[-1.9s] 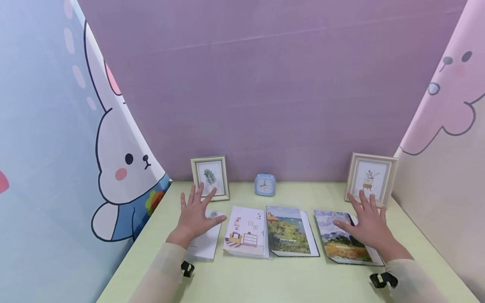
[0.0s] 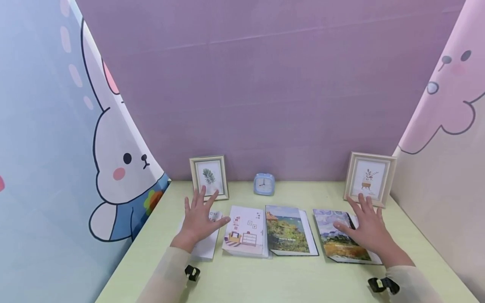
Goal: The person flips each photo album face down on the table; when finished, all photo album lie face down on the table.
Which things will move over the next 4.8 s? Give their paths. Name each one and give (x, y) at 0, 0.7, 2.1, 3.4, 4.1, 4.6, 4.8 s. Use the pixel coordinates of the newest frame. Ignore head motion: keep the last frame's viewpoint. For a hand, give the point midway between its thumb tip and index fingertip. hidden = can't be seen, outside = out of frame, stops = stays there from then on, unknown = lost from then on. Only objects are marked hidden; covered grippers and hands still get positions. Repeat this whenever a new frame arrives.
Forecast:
left hand: (222, 205) (230, 208) (270, 218) (304, 229) (315, 235) (321, 237) (324, 238)
right hand: (340, 210) (342, 215) (346, 226) (343, 239) stops

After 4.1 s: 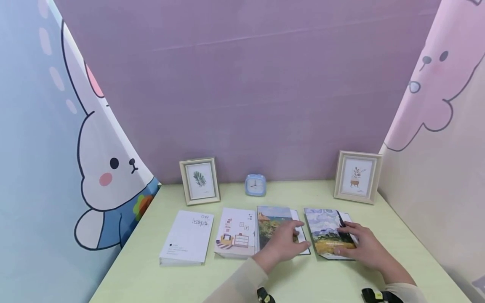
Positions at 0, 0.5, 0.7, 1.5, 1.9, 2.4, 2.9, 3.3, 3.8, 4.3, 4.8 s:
wheat field and cypress painting photo album: (330, 233) (330, 233) (330, 233) (330, 233) (331, 232) (332, 229) (331, 228) (329, 225) stops
left hand: (306, 234) (313, 236) (316, 236) (320, 239) (320, 238) (318, 233) (318, 230) (317, 228) (319, 226) stops
right hand: (334, 241) (334, 240) (334, 240) (334, 240) (334, 239) (334, 234) (334, 231) (332, 229) (330, 227) (331, 223) (333, 222)

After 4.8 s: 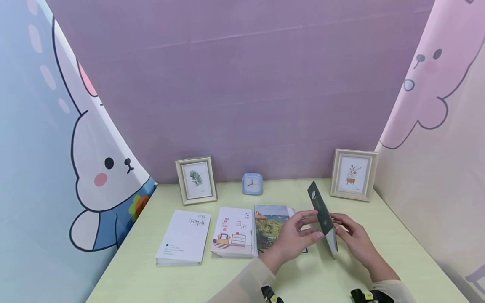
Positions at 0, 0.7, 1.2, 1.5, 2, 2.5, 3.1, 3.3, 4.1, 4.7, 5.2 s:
left hand: (318, 224) (321, 227) (327, 234) (330, 238) (329, 239) (328, 245) (330, 249) (330, 250) (329, 256) stops
right hand: (330, 220) (335, 219) (343, 215) (347, 213) (347, 215) (347, 216) (347, 218) (348, 219) (350, 225) (349, 229) (351, 231)

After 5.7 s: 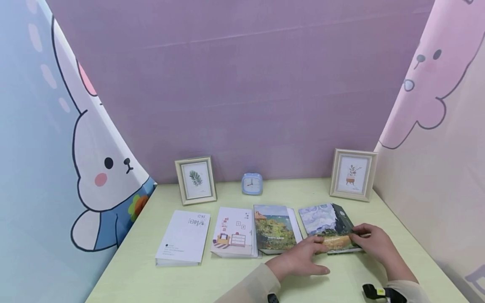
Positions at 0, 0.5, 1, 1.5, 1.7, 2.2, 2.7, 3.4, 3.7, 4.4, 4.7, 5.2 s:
left hand: (330, 260) (330, 260) (331, 259) (321, 246) (312, 240) (286, 230) (265, 229) (255, 232) (257, 233) (258, 237) (258, 236) (257, 233)
right hand: (351, 233) (350, 234) (350, 232) (347, 221) (340, 221) (320, 224) (299, 228) (285, 235) (284, 240) stops

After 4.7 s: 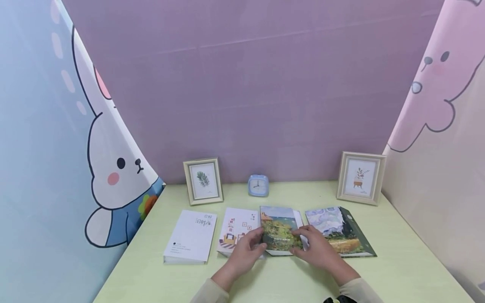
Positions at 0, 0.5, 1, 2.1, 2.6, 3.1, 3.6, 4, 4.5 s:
right hand: (289, 242) (287, 242) (287, 241) (286, 239) (286, 239) (284, 238) (283, 237) (283, 236) (287, 232)

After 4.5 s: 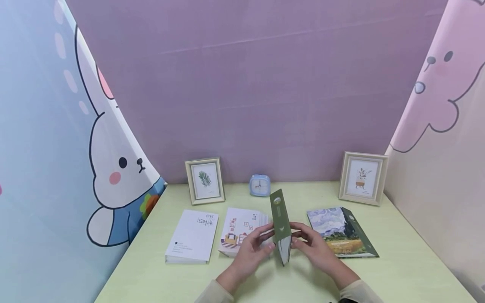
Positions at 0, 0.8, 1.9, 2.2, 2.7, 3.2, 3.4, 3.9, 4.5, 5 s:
green coastal painting photo album: (281, 226) (288, 227) (289, 226) (290, 227) (291, 227) stops
left hand: (272, 236) (277, 245) (279, 249) (280, 250) (283, 251) stops
right hand: (288, 232) (296, 226) (301, 228) (302, 229) (305, 230) (307, 233) (308, 235) (308, 239) stops

